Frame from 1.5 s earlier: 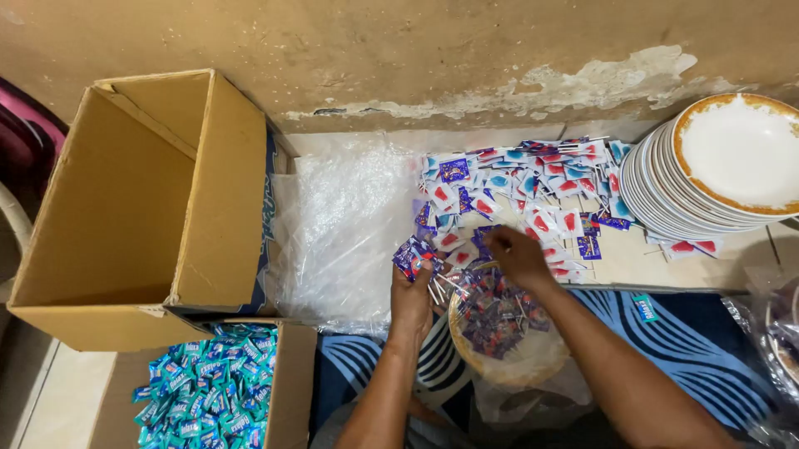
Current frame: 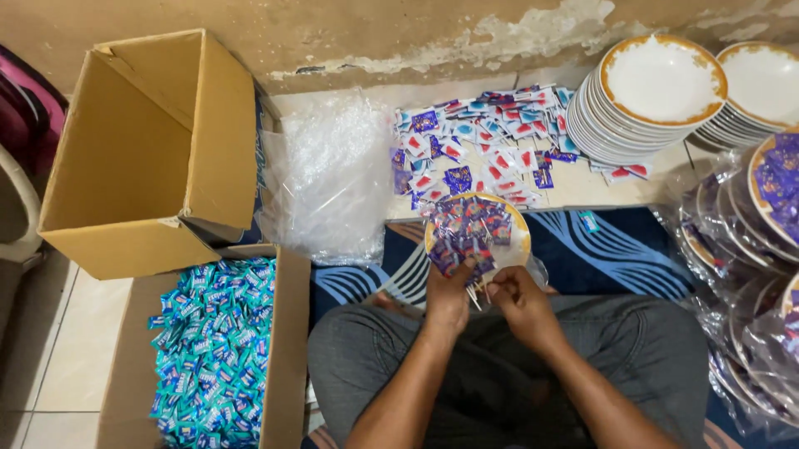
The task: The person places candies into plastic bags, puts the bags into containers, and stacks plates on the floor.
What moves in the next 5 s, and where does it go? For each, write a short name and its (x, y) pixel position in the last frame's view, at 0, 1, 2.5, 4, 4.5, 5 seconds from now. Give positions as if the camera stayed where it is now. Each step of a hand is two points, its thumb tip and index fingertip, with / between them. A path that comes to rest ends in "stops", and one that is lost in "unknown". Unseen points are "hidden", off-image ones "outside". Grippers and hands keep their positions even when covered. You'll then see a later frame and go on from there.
bunch of purple-wrapped lollipops: (462, 259) (509, 308) hidden hidden hidden hidden
left hand: (478, 251)/(459, 239) (487, 287)/(460, 257) (474, 268)/(465, 246) (456, 218)/(447, 207) (457, 213)/(448, 203) (463, 201)/(456, 190)
right hand: (488, 288)/(493, 280) (510, 320)/(509, 326) (480, 307)/(479, 295) (478, 157)/(484, 142) (549, 188)/(552, 173) (536, 177)/(531, 174)

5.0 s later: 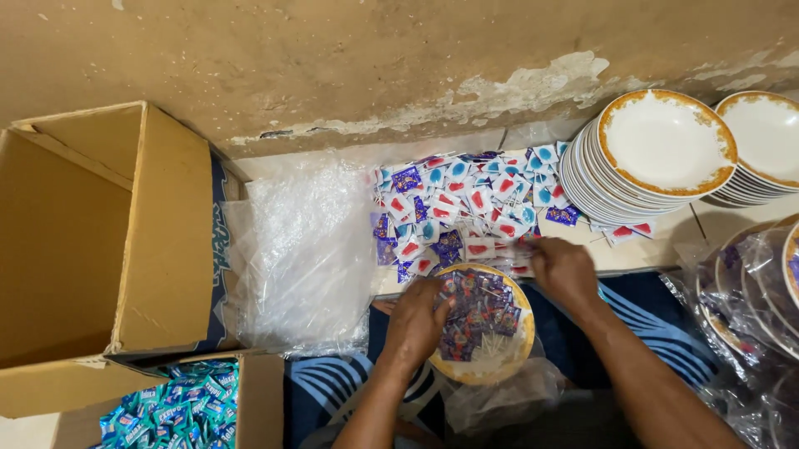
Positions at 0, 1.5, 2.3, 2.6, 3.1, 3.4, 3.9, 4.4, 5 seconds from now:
bunch of purple-wrapped lollipops: hidden (406, 277) (399, 276) (404, 278) (401, 279) (370, 277) (377, 275) stops
left hand: (453, 300)/(444, 283) (419, 285)/(414, 270) (410, 277)/(398, 269) (414, 280)/(401, 271) (413, 283)/(403, 276) (378, 273)/(366, 277) (389, 271)/(380, 274) stops
right hand: (533, 254)/(527, 250) (555, 243)/(556, 244) (513, 255)/(508, 251) (542, 262)/(547, 255) (446, 281)/(447, 281) (406, 283)/(405, 282) (435, 248)/(426, 240) (436, 246)/(429, 235) (462, 221)/(475, 217)

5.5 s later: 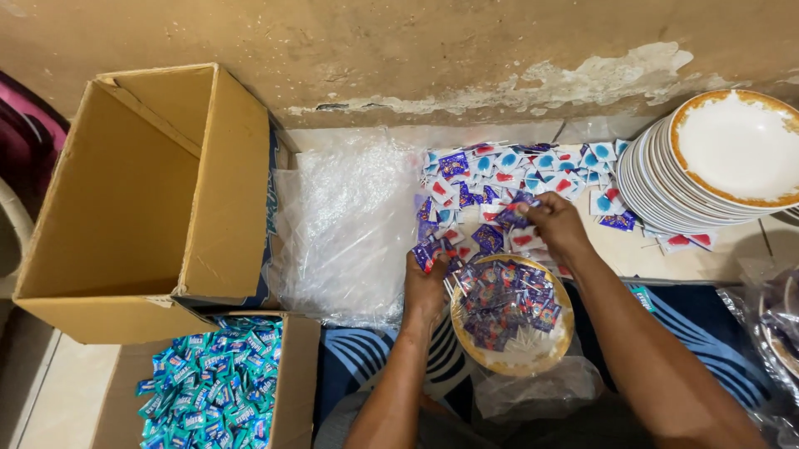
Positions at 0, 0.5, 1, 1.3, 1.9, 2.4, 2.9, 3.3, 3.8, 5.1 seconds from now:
bunch of purple-wrapped lollipops: (432, 254) (441, 256) (450, 260) (448, 259) (456, 273) (485, 310) (480, 352) (479, 352) (499, 355) (517, 373)
left hand: (443, 251)/(432, 248) (454, 257)/(439, 251) (460, 262)/(445, 252) (458, 257)/(443, 249) (468, 278)/(454, 267) (497, 317)/(481, 304) (503, 338)/(488, 330) (492, 339)/(476, 330) (511, 353)/(495, 341) (513, 378)/(507, 377)
right hand: (514, 205)/(528, 209) (475, 244)/(472, 250) (558, 244)/(560, 230) (555, 233)/(564, 233) (543, 273)/(539, 238) (536, 313)/(538, 291) (505, 344)/(487, 335) (496, 356)/(501, 338) (500, 382)/(496, 379) (508, 371)/(508, 388)

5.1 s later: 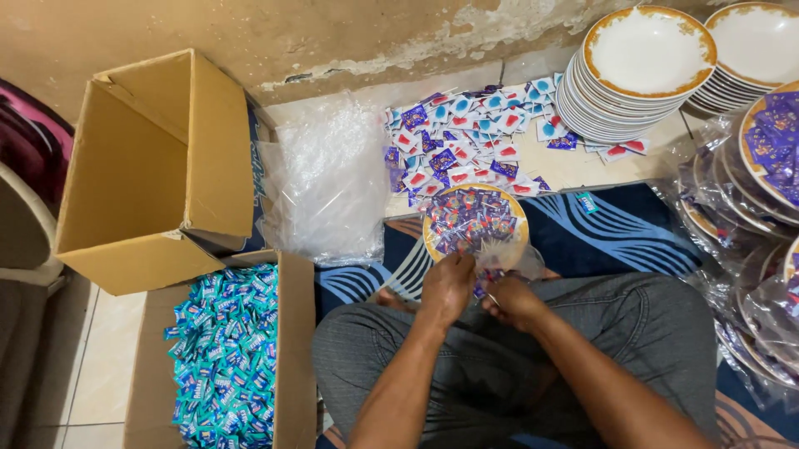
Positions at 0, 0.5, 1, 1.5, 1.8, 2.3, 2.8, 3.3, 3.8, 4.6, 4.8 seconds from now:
left hand: (475, 269)/(470, 270) (476, 269)/(471, 266) (478, 274)/(474, 273) (482, 274)/(478, 269) (483, 250)/(470, 245) (437, 196)/(426, 197) (437, 191)/(432, 195) (412, 175)/(411, 176) (419, 176)/(418, 175) (425, 183)/(422, 181) (426, 177)/(424, 173)
right hand: (482, 281)/(484, 295) (472, 257)/(485, 264) (477, 273)/(482, 266) (461, 266)/(476, 268) (496, 300)/(488, 297) (481, 168)/(481, 157) (490, 157)/(489, 154) (452, 170)/(451, 173) (502, 155)/(501, 154) (439, 163)/(435, 162) (494, 150)/(488, 134)

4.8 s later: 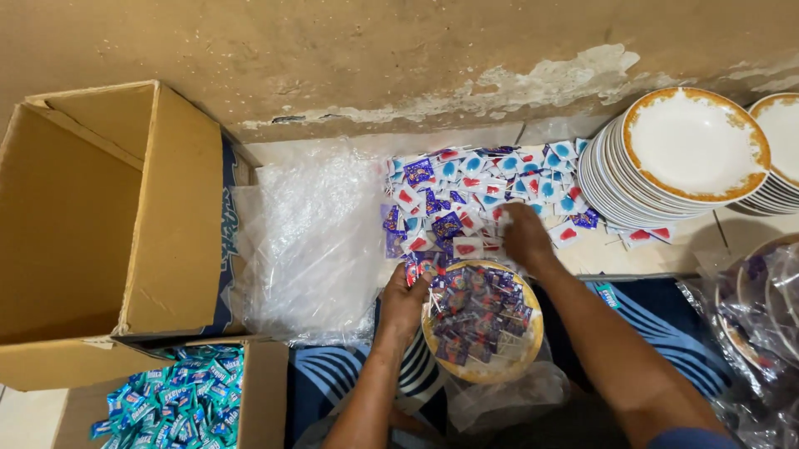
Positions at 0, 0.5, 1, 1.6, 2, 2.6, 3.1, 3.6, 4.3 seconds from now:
right hand: (505, 226)/(500, 206) (549, 239)/(553, 245) (551, 259)/(553, 261) (543, 233)/(552, 228) (438, 271)/(445, 265) (531, 240)/(532, 243) (449, 271)/(455, 253) (511, 220)/(515, 202) (549, 223)/(544, 218)

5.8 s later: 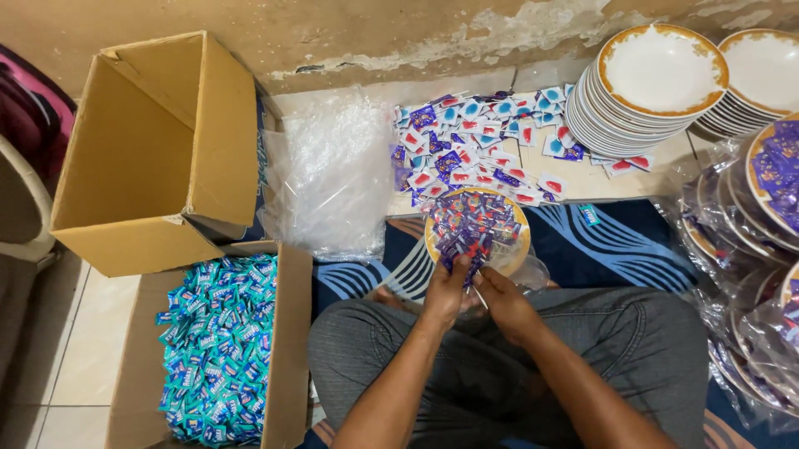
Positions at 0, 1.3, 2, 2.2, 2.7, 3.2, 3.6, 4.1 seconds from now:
left hand: (465, 253)/(463, 259) (476, 277)/(473, 270) (480, 283)/(475, 271) (481, 282)/(474, 271) (479, 283)/(473, 274) (481, 286)/(475, 275) (467, 239)/(455, 225) (422, 182)/(417, 185)
right hand: (475, 270)/(464, 273) (476, 277)/(483, 280) (468, 297)/(470, 293) (470, 299)/(473, 296) (472, 273)/(469, 249) (474, 275)/(484, 247) (503, 257)/(491, 263) (504, 175)/(502, 166)

